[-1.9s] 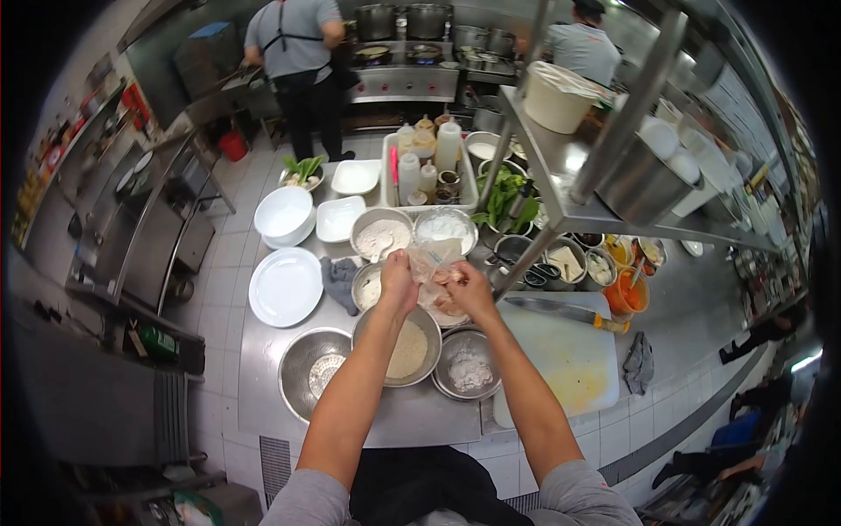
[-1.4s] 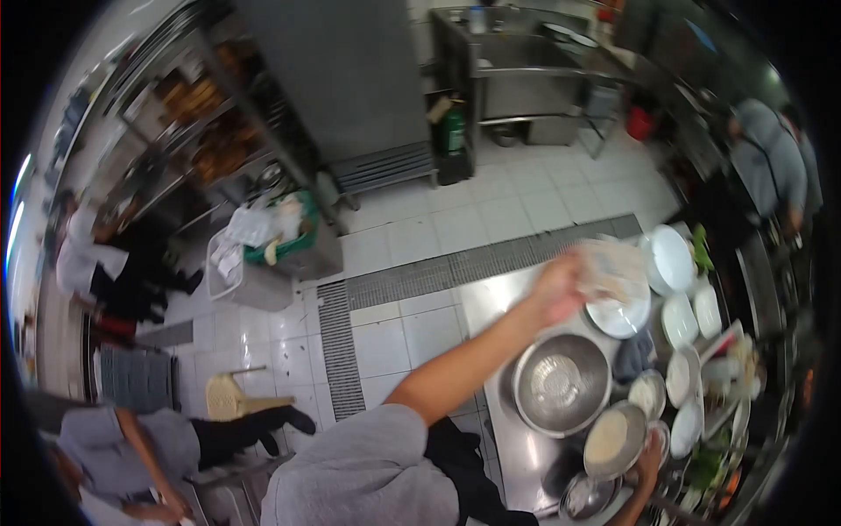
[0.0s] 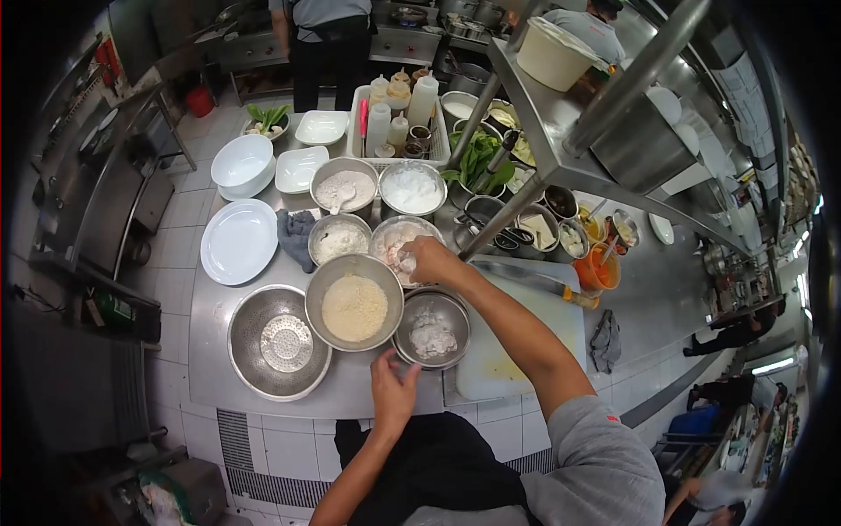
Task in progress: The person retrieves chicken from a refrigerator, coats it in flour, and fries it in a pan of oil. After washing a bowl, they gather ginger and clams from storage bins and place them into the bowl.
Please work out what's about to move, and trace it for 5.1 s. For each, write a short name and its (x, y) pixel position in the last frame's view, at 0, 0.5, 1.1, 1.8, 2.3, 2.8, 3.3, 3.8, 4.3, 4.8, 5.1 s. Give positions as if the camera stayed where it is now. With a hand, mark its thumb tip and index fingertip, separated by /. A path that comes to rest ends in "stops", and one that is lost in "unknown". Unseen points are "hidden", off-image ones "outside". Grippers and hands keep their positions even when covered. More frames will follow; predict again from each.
small steel bowl: (431, 329) (431, 329) (432, 348) (432, 356) (373, 388) (190, 342) (123, 240) (144, 147) (185, 87) (210, 49) (226, 31)
raw chicken pieces: (401, 256) (399, 253) (399, 254) (444, 254) (342, 393) (161, 335) (107, 233) (128, 142) (180, 80) (203, 41) (221, 22)
floured chicken piece: (432, 337) (432, 337) (421, 352) (420, 356) hidden hidden hidden hidden hidden hidden hidden
left hand: (417, 369)/(394, 353) (407, 349)/(387, 334) (403, 350)/(391, 335) (409, 352)/(396, 346) (326, 395)/(329, 380) (165, 353)/(167, 346) (109, 248)/(110, 245) (129, 149)/(133, 148) (172, 88)/(174, 88) (200, 51)/(199, 52) (217, 31)/(216, 32)
right hand: (413, 273)/(405, 247) (401, 270)/(390, 240) (404, 267)/(392, 239) (441, 247)/(448, 229) (362, 399)/(361, 375) (166, 343)/(161, 319) (110, 239)/(108, 225) (125, 145)/(131, 138) (180, 79)/(184, 74) (205, 40)/(207, 37) (222, 22)/(225, 19)

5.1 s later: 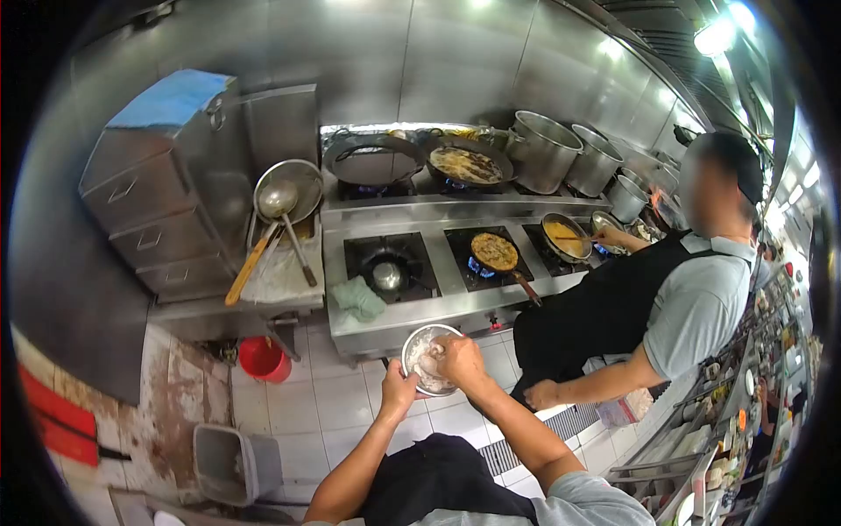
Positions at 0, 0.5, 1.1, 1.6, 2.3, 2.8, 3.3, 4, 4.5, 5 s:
small steel bowl: (434, 359) (445, 207) (437, 193) (447, 187) (440, 177) (429, 182) (434, 182) (453, 181) (432, 207) (277, 319)
raw chicken pieces: (432, 354) (464, 152) (477, 165) hidden hidden hidden hidden hidden hidden hidden
floured chicken piece: hidden (447, 213) (441, 197) (446, 182) (457, 144) (456, 169) hidden hidden hidden hidden
small floured chicken piece: hidden hidden hidden hidden (437, 181) (427, 186) (432, 189) (451, 172) (475, 159) hidden
left hand: (417, 375)/(410, 370) (429, 218)/(424, 216) (422, 199)/(419, 198) (434, 194)/(431, 192) (428, 185)/(425, 184) (418, 191)/(415, 190) (425, 191)/(420, 190) (444, 187)/(440, 186) (419, 213)/(414, 213) (280, 343)/(276, 349)
right hand: (437, 353)/(437, 338) (468, 148)/(470, 143) (480, 161)/(481, 160) (449, 184)/(443, 175) (463, 143)/(460, 134) (461, 164)/(462, 159) (436, 190)/(432, 179) (456, 173)/(452, 165) (480, 153)/(482, 149) (389, 191)/(387, 189)

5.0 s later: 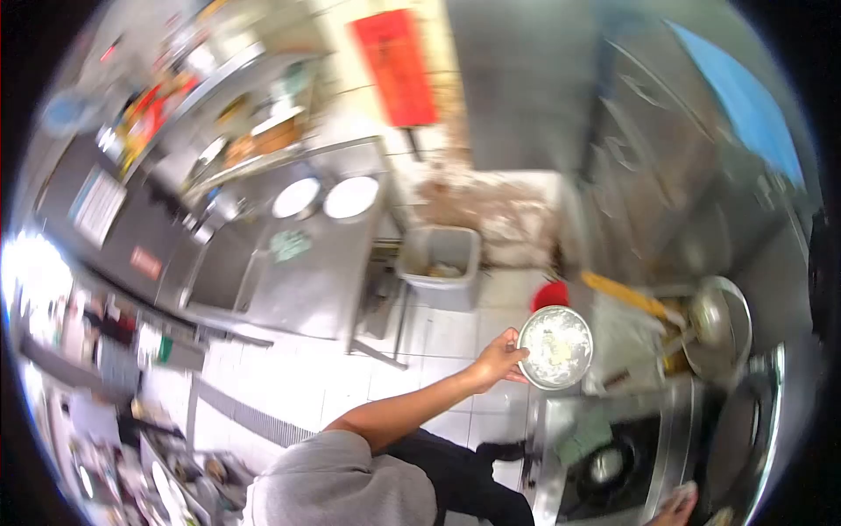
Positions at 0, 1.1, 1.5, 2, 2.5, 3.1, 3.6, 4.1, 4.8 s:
small steel bowl: (555, 347) (205, 292) (232, 263) (239, 242) (232, 248) (232, 243) (236, 241) (240, 241) (232, 235)
left hand: (524, 350)/(520, 344) (201, 301)/(198, 304) (230, 271)/(228, 273) (229, 248)/(229, 249) (227, 252)/(228, 254) (228, 250)/(227, 252) (233, 249)/(230, 250) (232, 248)/(230, 249) (240, 236)/(240, 233)
right hand: (682, 491)/(687, 486) (244, 229)/(244, 234) (232, 220)/(233, 219) (246, 240)/(249, 236) (233, 244)/(238, 242) (243, 234)/(243, 236) (233, 232)/(236, 232) (242, 237)/(247, 236) (226, 219)/(227, 222)

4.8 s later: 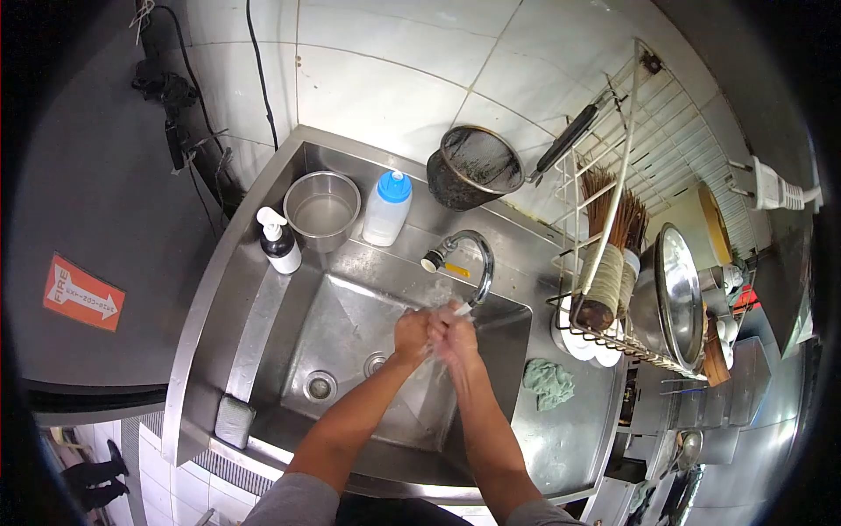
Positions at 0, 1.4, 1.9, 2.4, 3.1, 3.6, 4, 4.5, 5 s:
small steel bowl: (435, 337) (356, 400) (207, 448) (102, 462) hidden hidden hidden hidden hidden
left hand: (428, 325)/(428, 319) (118, 460)/(89, 457) unknown
right hand: (444, 303)/(447, 313) (388, 388)/(386, 376) unknown

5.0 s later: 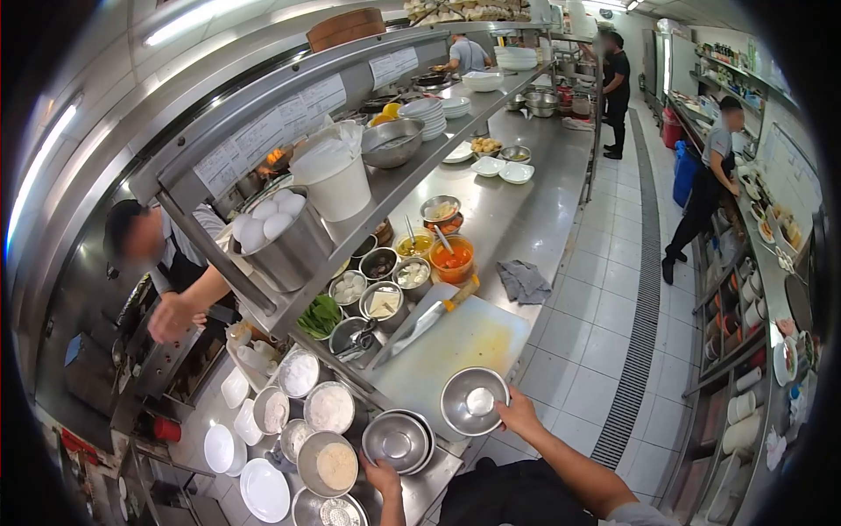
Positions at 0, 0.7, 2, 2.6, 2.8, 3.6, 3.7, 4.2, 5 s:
small steel bowl: (474, 401) (446, 374) (446, 374) (444, 382) (492, 320) (641, 180) (659, 178) (674, 163) (698, 143)
steel mixing bowl: hidden (403, 436) (471, 331) (589, 285) (626, 272) (684, 211) (685, 197) (667, 148) (685, 131)
shiny empty steel bowl: (394, 442) (389, 455) (384, 422) hidden hidden hidden hidden hidden hidden
left hand: (379, 460)/(360, 448) (399, 478)/(378, 473) (393, 454)/(377, 467) (416, 388)/(403, 381) (456, 323)/(440, 317) (634, 175)/(635, 167) (655, 174)/(659, 166) (667, 156)/(668, 154) (691, 138)/(688, 136)
right hand: (497, 403)/(498, 390) (422, 416)/(417, 405) (500, 338)/(507, 341) (614, 295)/(620, 299) (644, 280)/(649, 283) (693, 217)/(695, 220) (693, 202)/(695, 205) (696, 164)/(697, 166) (733, 165)/(734, 165)

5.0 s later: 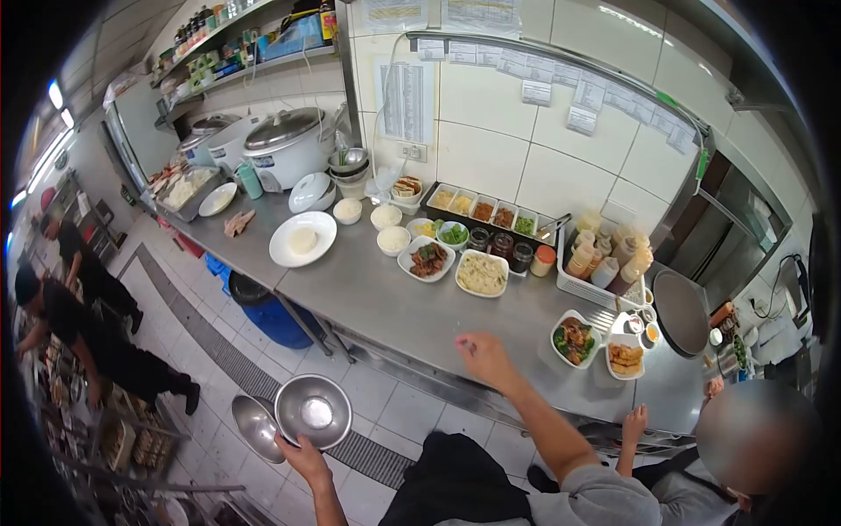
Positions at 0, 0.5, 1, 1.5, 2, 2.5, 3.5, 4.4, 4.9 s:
small steel bowl: (313, 412) (278, 370) (306, 303) (316, 270) (277, 305) (265, 337) (304, 292) (228, 446) outside
steel mixing bowl: (258, 427) (230, 372) (260, 291) (271, 272) (235, 319) (226, 348) (264, 288) (223, 485) outside
bunch of ginger strips: hidden hidden (440, 193) (351, 217) (282, 314) (271, 348) (309, 302) (237, 450) outside
left hand: (298, 439)/(280, 431) (272, 381)/(251, 388) (285, 309)/(272, 306) (299, 282)/(287, 277) (265, 322)/(255, 320) (252, 353)/(241, 353) (284, 305)/(277, 295) (235, 466)/(229, 473) outside
right hand: (462, 347)/(461, 342) (445, 199)/(446, 198) (448, 178)/(449, 178) (355, 204)/(352, 204) (297, 232)/(294, 233) (434, 190)/(440, 186) (386, 181)/(387, 176) (196, 423)/(193, 427) (233, 492)/(234, 490)

